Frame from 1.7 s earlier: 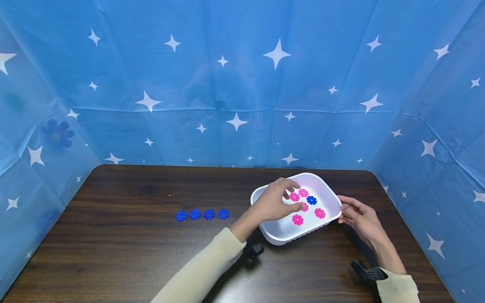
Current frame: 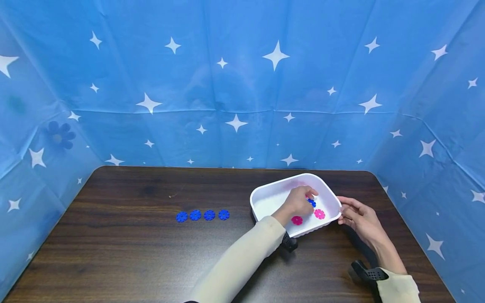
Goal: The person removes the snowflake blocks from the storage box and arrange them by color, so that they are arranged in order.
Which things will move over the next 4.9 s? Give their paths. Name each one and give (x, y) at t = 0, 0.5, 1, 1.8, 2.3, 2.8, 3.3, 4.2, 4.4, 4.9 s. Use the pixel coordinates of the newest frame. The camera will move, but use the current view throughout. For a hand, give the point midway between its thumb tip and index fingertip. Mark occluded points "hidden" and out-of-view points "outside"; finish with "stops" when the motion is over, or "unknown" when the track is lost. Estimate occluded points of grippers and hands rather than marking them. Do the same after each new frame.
blue snowflake block: (311, 203) (312, 206) (314, 209) (317, 209) (311, 208) (299, 202) (282, 199) (237, 197) (225, 196) (197, 203)
left hand: (304, 199) (303, 204) (302, 205) (305, 204) (298, 202) (288, 197) (272, 194) (231, 191) (219, 191) (193, 196)

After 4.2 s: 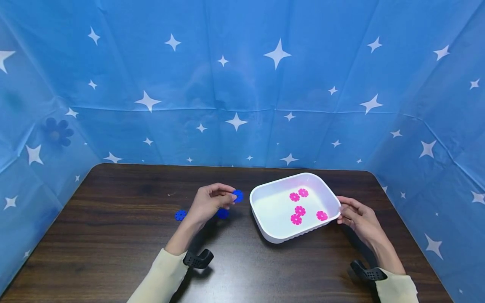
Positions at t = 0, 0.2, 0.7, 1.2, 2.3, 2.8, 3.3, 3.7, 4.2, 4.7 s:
blue snowflake block: (237, 196) (225, 195) (197, 202) (176, 209) (167, 216) stops
left hand: (230, 190) (219, 190) (192, 195) (173, 201) (174, 201) (199, 192) (224, 186) (247, 187) (271, 195) (285, 204)

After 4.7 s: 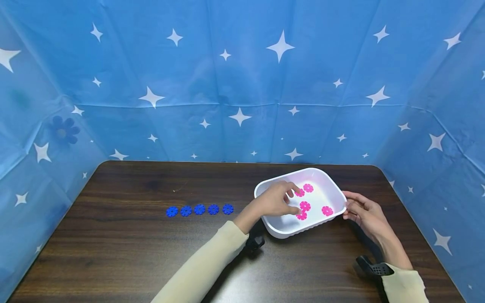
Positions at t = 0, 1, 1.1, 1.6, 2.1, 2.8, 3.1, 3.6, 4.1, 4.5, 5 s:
pink snowflake block: (302, 215) (302, 215) (301, 215) (301, 216) (302, 217) (306, 210) (305, 206) (292, 203) (274, 204) (255, 207) (234, 218)
left hand: (290, 199) (292, 211) (292, 211) (292, 212) (293, 211) (295, 202) (294, 200) (281, 197) (264, 198) (247, 200) (228, 211)

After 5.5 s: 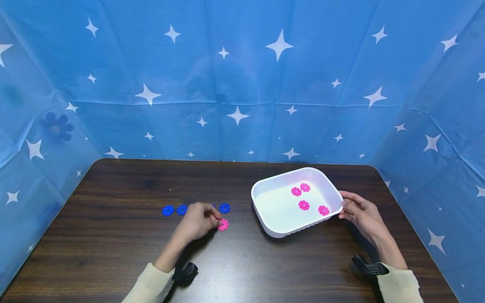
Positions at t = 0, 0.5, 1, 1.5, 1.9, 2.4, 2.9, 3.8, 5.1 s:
left hand: (217, 216) (223, 209) (244, 199) (264, 192) (278, 194) (290, 199) (294, 202) (293, 207) (293, 197)

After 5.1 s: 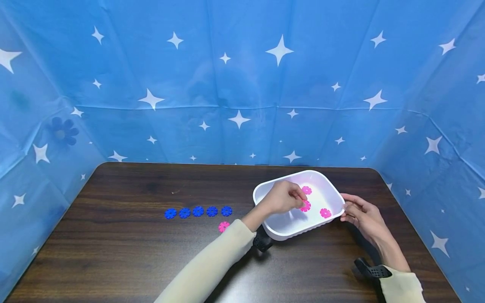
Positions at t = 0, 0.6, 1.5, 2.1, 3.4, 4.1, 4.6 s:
pink snowflake block: (305, 206) (293, 205) (265, 209) (239, 212) (211, 227) hidden hidden
left hand: (294, 200) (282, 199) (256, 203) (233, 206) (207, 217) (230, 204) (254, 197)

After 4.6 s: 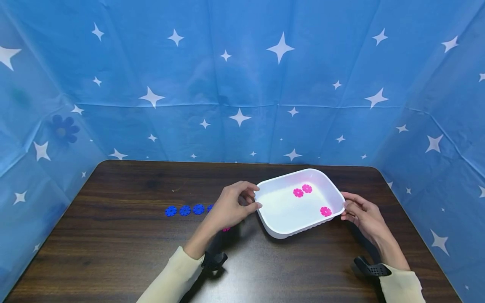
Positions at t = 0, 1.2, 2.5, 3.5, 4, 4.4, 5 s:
pink snowflake block: (326, 211) (326, 211) (323, 213) (322, 214) (318, 208) (314, 207) (301, 206)
left hand: (254, 195) (301, 199) (312, 209) (310, 206) (306, 200) (301, 199) (290, 199)

